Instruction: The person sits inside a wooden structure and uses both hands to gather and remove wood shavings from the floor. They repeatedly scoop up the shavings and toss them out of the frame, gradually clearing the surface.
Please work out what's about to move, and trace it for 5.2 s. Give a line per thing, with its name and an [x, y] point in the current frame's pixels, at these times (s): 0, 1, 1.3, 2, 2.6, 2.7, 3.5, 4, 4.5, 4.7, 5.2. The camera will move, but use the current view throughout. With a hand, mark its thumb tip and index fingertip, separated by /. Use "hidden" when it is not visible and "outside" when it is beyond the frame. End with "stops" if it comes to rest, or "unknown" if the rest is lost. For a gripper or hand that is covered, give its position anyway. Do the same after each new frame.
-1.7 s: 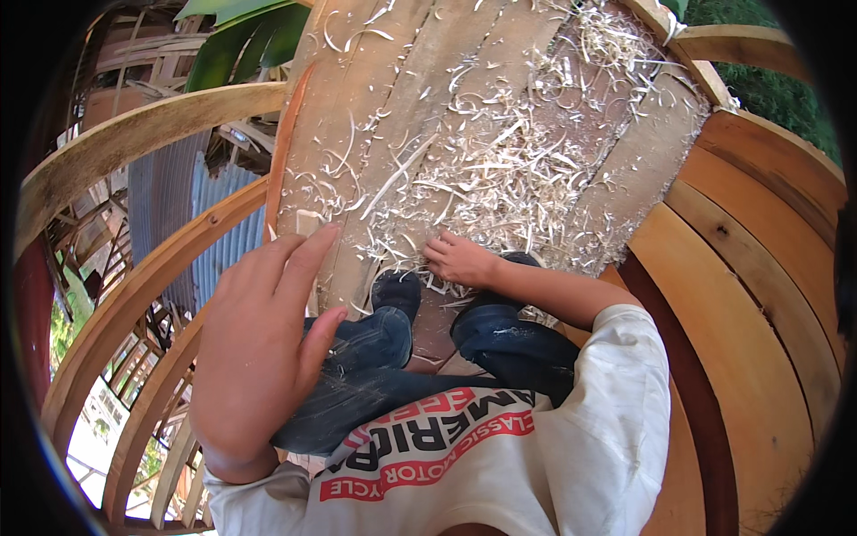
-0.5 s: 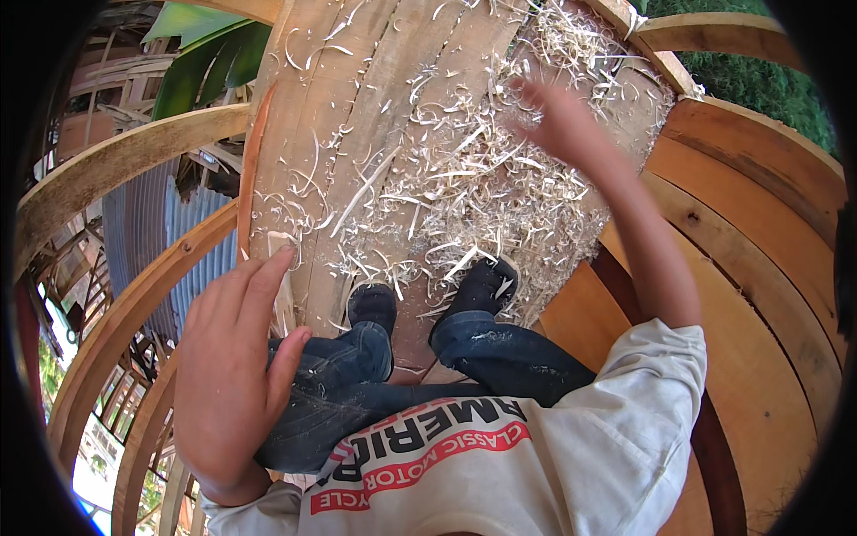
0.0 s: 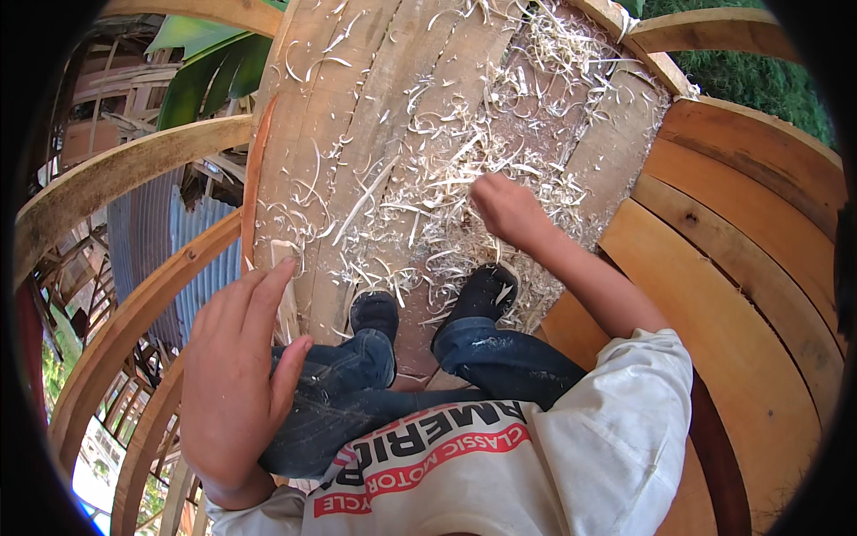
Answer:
pale curly wood shavings: [479, 185] [519, 194] [516, 172] [567, 29] [572, 4] outside hidden [437, 3] outside [597, 155] [597, 155]
left hand: [299, 343]/[286, 265] [295, 337]/[284, 258] [294, 338]/[281, 259] [303, 325]/[289, 251] [302, 330]/[289, 256] [301, 334]/[288, 260] [299, 326]/[284, 249] [269, 323]/[253, 256] [306, 323]/[292, 250] [310, 311]/[297, 239] [380, 319]/[398, 269]

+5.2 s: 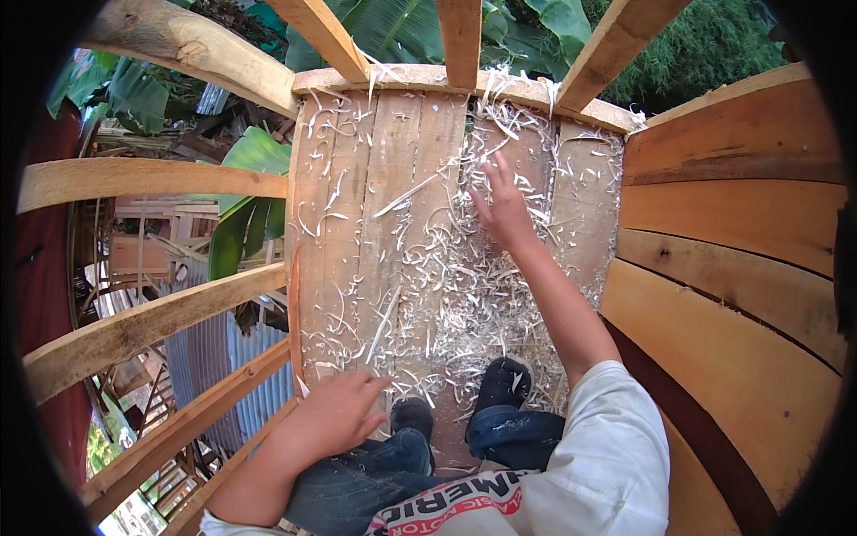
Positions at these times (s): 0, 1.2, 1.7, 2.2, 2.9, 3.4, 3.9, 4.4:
pale curly wood shavings: [475, 275] [482, 127] [477, 124] [496, 131] [490, 135] [485, 136] [485, 136] [492, 139]
left hand: [386, 414]/[394, 376] [470, 155]/[461, 131] [463, 144]/[453, 121] [470, 142]/[471, 121] [468, 130]/[463, 105] [465, 139]/[461, 140] [462, 132]/[460, 131] [495, 151]/[494, 127]

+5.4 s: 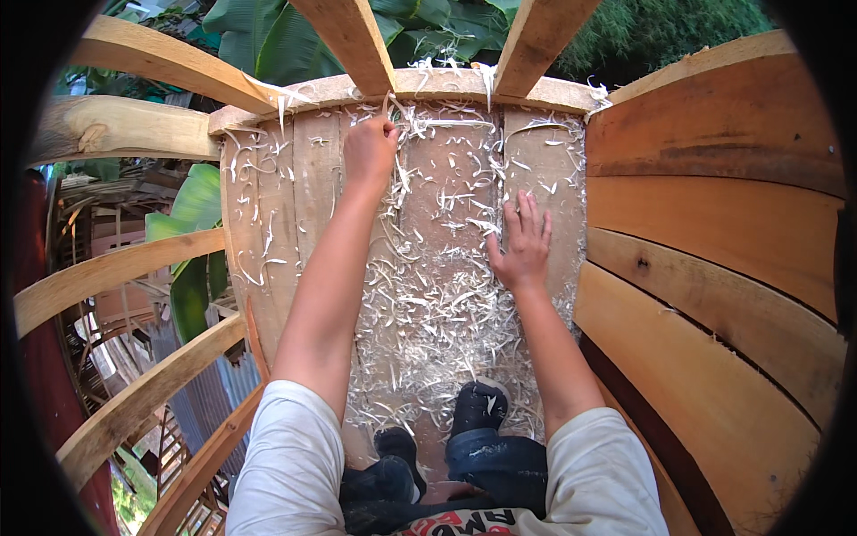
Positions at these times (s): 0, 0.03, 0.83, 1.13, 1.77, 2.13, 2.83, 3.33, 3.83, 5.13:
pale curly wood shavings: [404, 127] [405, 128] [412, 63] [450, 308] [448, 324] [446, 303] [445, 168] [454, 353] [456, 345] [421, 136]
left hand: [397, 132]/[391, 132] [398, 133]/[392, 133] [428, 58]/[412, 46] [435, 166]/[406, 125] [429, 400]/[443, 349] [430, 341]/[436, 333] [432, 213]/[400, 150] [396, 452]/[428, 419] [448, 409]/[462, 375] [414, 179]/[402, 129]

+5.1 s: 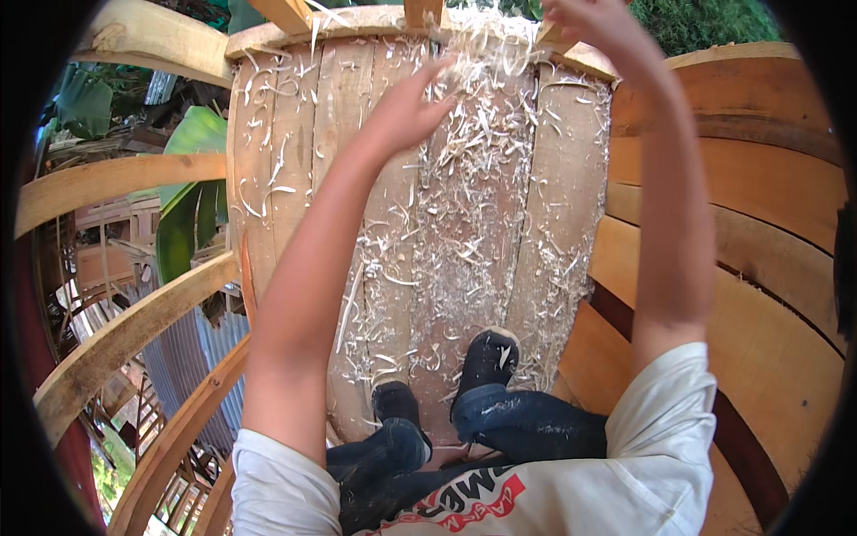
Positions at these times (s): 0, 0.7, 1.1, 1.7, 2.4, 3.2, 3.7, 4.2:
pale curly wood shavings: [485, 60] [459, 139] outside [460, 182] [461, 185] [469, 191] [461, 264] [461, 264]
left hand: [466, 105]/[457, 57] [378, 241]/[328, 218] [307, 142]/[246, 130] [354, 42]/[296, 39] [456, 207]/[455, 177] [467, 212]/[465, 181] [402, 379]/[427, 351] [391, 362]/[404, 361]
right hand: [547, 4]/outside [468, 113]/[467, 102] [461, 6]/outside [449, 124]/[477, 87] [461, 219]/[465, 180] [530, 253]/[542, 196] [542, 359]/[529, 333] [551, 298]/[560, 300]

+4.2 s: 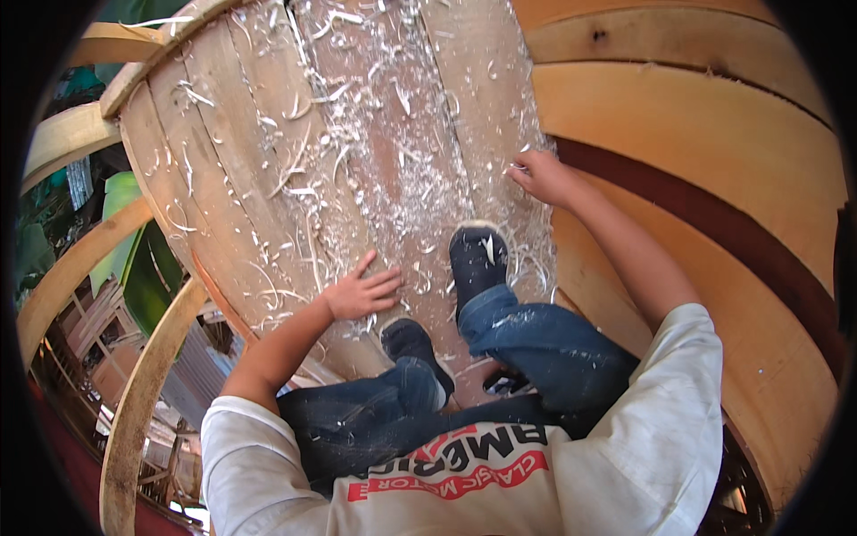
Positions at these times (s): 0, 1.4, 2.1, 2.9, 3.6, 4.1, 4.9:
pale curly wood shavings: [402, 174] [509, 170] [486, 159] [384, 162] [366, 167] [368, 176] [379, 147]
left hand: [381, 307]/[393, 301] [372, 302]/[394, 292] [387, 271]/[396, 259] [392, 294]/[393, 249] [322, 307]/[270, 316] [375, 219]/[322, 219] [301, 226]/[265, 242]
right hand: [506, 174]/[517, 173] [530, 189]/[538, 177] [483, 194]/[520, 149] [416, 244]/[381, 189] [413, 219]/[378, 209] [436, 157]/[415, 108] [415, 124]/[443, 63]

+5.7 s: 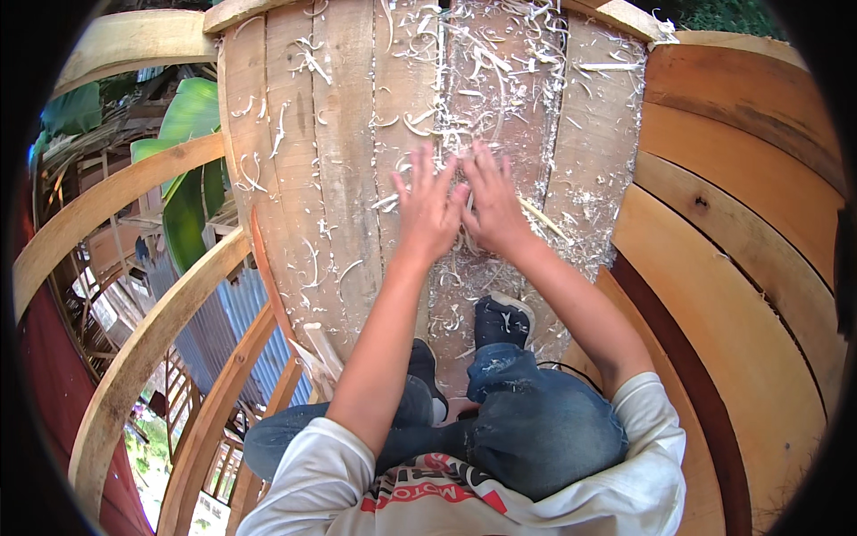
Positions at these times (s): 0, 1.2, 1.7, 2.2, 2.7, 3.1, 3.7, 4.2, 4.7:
pale curly wood shavings: [458, 181] outside [486, 66] [518, 24] outside outside [444, 11] [441, 34] [478, 70]
left hand: [450, 185]/[437, 154] [371, 225]/[334, 195] stops

